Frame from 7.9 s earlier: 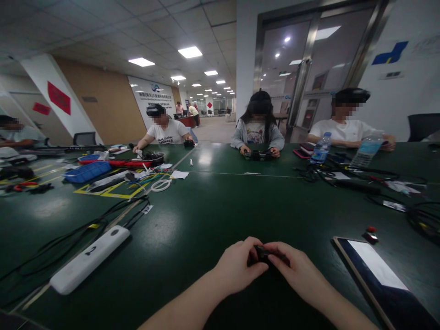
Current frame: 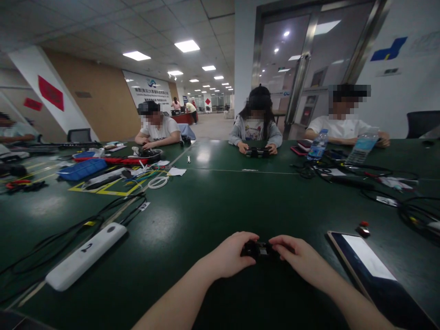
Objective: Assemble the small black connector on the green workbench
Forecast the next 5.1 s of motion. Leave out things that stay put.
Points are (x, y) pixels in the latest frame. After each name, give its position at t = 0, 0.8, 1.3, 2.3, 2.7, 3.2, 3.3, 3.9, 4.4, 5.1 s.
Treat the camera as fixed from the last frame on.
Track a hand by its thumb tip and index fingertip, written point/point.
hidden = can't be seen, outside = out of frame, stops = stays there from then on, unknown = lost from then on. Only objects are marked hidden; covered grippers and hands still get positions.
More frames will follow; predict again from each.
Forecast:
small black connector body: (257, 249) (254, 249) (254, 248) (255, 250) (256, 249) (263, 250) (263, 249) (259, 239) (254, 248) (253, 244)
small metallic connector insert: (263, 250) hidden hidden hidden (262, 251) hidden hidden hidden (259, 249) (275, 228)
left hand: (253, 263)/(259, 238) (255, 266)/(261, 241) (255, 262)/(259, 241) (254, 262)/(259, 243) (255, 263)/(259, 244) (259, 261)/(267, 254) (259, 261)/(267, 254) (253, 246)/(260, 239) (256, 262)/(257, 241) (254, 261)/(256, 239)
right hand: (278, 246)/(267, 245) (269, 257)/(261, 255) (270, 254)/(261, 253) (272, 254)/(260, 249) (276, 248)/(265, 243) (276, 248)/(264, 244) (278, 247)/(265, 242) (282, 237)/(271, 232) (268, 256)/(256, 248) (277, 234)/(274, 227)

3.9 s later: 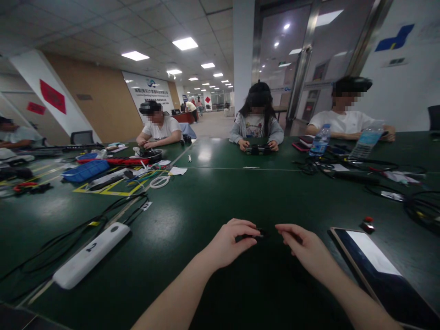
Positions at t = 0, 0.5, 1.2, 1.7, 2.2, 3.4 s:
small black connector body: (260, 237) (255, 245) (254, 242) (251, 241) (251, 241) (257, 242)
small metallic connector insert: hidden (261, 247) (276, 225) (284, 222) (283, 222) (260, 242)
left hand: (254, 243)/(261, 236) (257, 259)/(259, 238) (256, 258)/(257, 236) (250, 254)/(254, 235) (252, 254)/(255, 235) (257, 246)/(260, 242)
right hand: (284, 234)/(273, 229) (269, 253)/(258, 245) (278, 231)/(275, 225) (286, 227)/(286, 219) (286, 227)/(285, 220) (265, 248)/(258, 234)

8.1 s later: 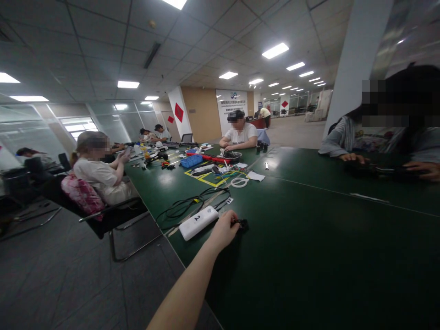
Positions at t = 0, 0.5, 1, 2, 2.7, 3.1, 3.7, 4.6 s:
small black connector body: (243, 225) (240, 218) (249, 221) outside outside outside outside outside
left hand: (237, 225)/(238, 220) (237, 221)/(237, 216) (248, 224)/(249, 221) outside outside outside outside outside

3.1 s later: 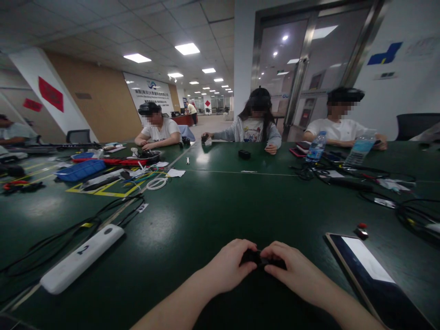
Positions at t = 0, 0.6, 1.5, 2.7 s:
small black connector body: (256, 258) (256, 256) (255, 254) (259, 248)
small metallic connector insert: (263, 261) (271, 240) (265, 245) hidden
left hand: (255, 267)/(259, 251) (252, 267)/(256, 250) (256, 268)/(257, 248) (250, 246)/(257, 245)
right hand: (268, 266)/(261, 262) (274, 242)/(269, 240) (268, 249)/(263, 243) (266, 254)/(263, 248)

